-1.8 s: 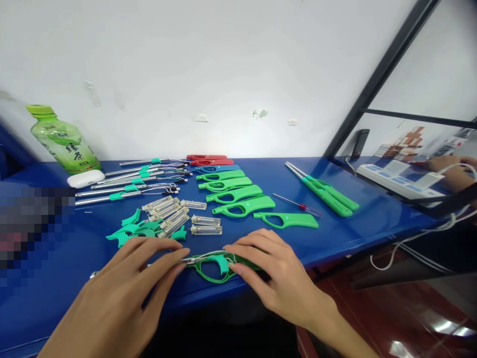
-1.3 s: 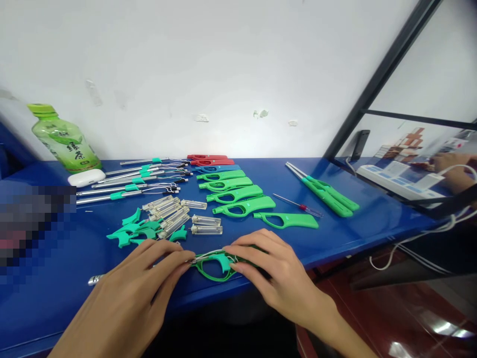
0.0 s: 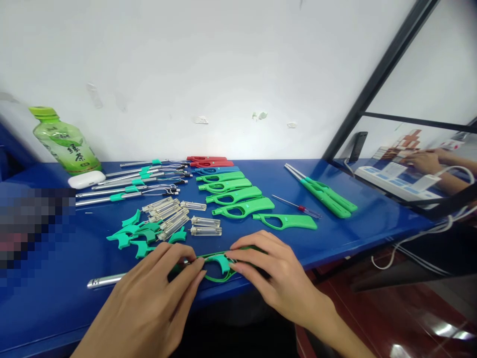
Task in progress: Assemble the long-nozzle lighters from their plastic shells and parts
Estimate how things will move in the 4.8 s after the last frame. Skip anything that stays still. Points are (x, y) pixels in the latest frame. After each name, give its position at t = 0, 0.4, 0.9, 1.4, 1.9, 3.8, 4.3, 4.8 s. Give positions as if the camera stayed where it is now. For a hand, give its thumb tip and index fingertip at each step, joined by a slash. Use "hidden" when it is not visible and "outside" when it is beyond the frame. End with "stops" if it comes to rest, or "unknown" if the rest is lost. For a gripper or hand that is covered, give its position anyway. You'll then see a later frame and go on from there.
clear plastic fuel tank: (206, 232) (206, 232) (206, 232) (202, 231) (238, 223) (228, 272) (223, 286) (268, 234)
left hand: (194, 272)/(206, 270) (182, 276)/(205, 267) (169, 255)/(179, 243) (157, 240)/(162, 240) (175, 238)/(177, 245) unknown
right hand: (234, 263)/(224, 259) (264, 236)/(256, 231) (262, 231)/(252, 226) (200, 238)/(207, 228) (238, 227)/(239, 224) (247, 265)/(216, 262) (242, 278)/(211, 272) (256, 239)/(255, 242)

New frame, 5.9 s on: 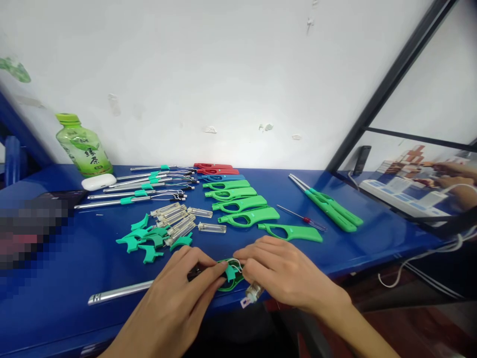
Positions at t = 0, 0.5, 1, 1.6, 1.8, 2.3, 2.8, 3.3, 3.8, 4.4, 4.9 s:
green lighter body with long metal nozzle: (226, 273) (226, 272) (227, 272) (228, 274) (228, 275) (226, 273) (229, 275) (227, 273) (232, 272) stops
clear plastic fuel tank: (253, 292) (251, 283) (260, 274) (244, 267) (239, 264) (221, 254) (210, 240) (258, 249) (267, 254) (261, 249) (258, 252)
left hand: (214, 273)/(233, 267) (215, 274)/(234, 268) (215, 271)/(232, 262) (212, 274)/(228, 275) (210, 275)/(226, 280) (206, 270)/(225, 275) (208, 273)/(227, 280) (210, 273)/(228, 270) (226, 255)/(236, 246) (228, 252)/(237, 249) (231, 254)/(240, 256)
right hand: (243, 261)/(246, 277) (243, 255)/(246, 270) (249, 253)/(249, 270) (250, 248)/(237, 261) (245, 245)/(230, 258) (232, 241)/(221, 255) (224, 230)/(213, 244) (246, 241)/(244, 256) (242, 245)/(257, 263) (255, 251)/(255, 251) (254, 256)/(247, 253)

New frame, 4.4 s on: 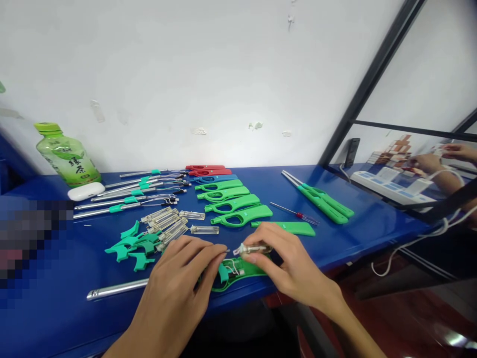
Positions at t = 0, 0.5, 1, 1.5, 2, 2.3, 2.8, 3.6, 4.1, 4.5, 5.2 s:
clear plastic fuel tank: (252, 249) (250, 252) (249, 254) (249, 254) (250, 255) (250, 255) (250, 256) (248, 258) stops
left hand: (218, 254)/(228, 250) (221, 256)/(231, 257) (222, 257)/(231, 258) (220, 257)/(230, 259) (220, 257)/(231, 259) (220, 257)/(231, 258) (219, 258)/(232, 259) (220, 259)/(232, 260) (220, 262)/(232, 260) (218, 260)/(233, 260) (224, 262)/(234, 268)
right hand: (247, 251)/(246, 251) (246, 256)/(239, 253) (244, 258)/(238, 254) (245, 258)/(238, 253) (245, 260)/(238, 254) (245, 260)/(237, 255) (245, 261)/(238, 254) (244, 262)/(235, 254) (242, 268)/(235, 256) (242, 268)/(234, 254) (247, 266)/(236, 254)

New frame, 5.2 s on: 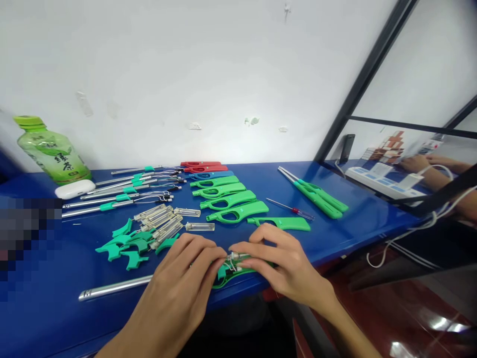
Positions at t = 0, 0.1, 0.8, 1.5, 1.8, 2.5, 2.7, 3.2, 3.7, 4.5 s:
clear plastic fuel tank: (241, 258) (241, 258) (249, 249) (250, 257) stops
left hand: (219, 259)/(229, 264) (219, 258)/(229, 263) (220, 271)/(225, 255) (221, 273)/(230, 263) (221, 270)/(232, 263) (220, 268)/(236, 262) (220, 268)/(236, 262) (217, 270)/(235, 265) (223, 273)/(234, 265) (206, 280)/(229, 265)
right hand: (242, 262)/(231, 250) (241, 263)/(230, 251) (242, 254)/(239, 251) (244, 259)/(238, 257) (244, 262)/(237, 257) (244, 263)/(232, 256) (246, 262)/(233, 256) (246, 263)/(233, 257) (252, 256)/(243, 249) (284, 229)/(278, 218)

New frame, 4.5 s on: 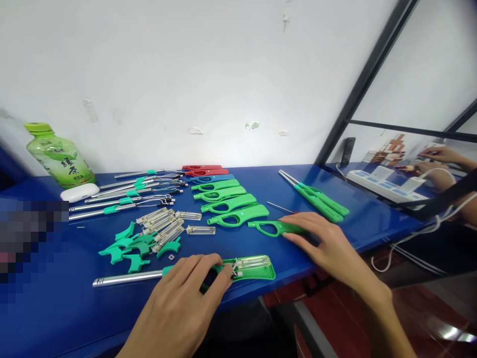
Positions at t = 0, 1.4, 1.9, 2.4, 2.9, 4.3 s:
green lighter body with long metal nozzle: (219, 268) (208, 274) (205, 273) (205, 274) (206, 275) (208, 286)
green plastic shell cover: (282, 229) (236, 262) (230, 269) (229, 271) (229, 272) (238, 283)
left hand: (207, 284)/(230, 269) (186, 268)/(197, 249) (184, 276)/(195, 256) (186, 272)/(197, 263) (179, 278)/(190, 257) (165, 306)/(199, 270)
right hand: (284, 232)/(278, 222) (255, 270)/(244, 256) (239, 280)/(228, 265) (237, 282)/(226, 267) (240, 283)/(227, 265) (250, 294)/(230, 265)

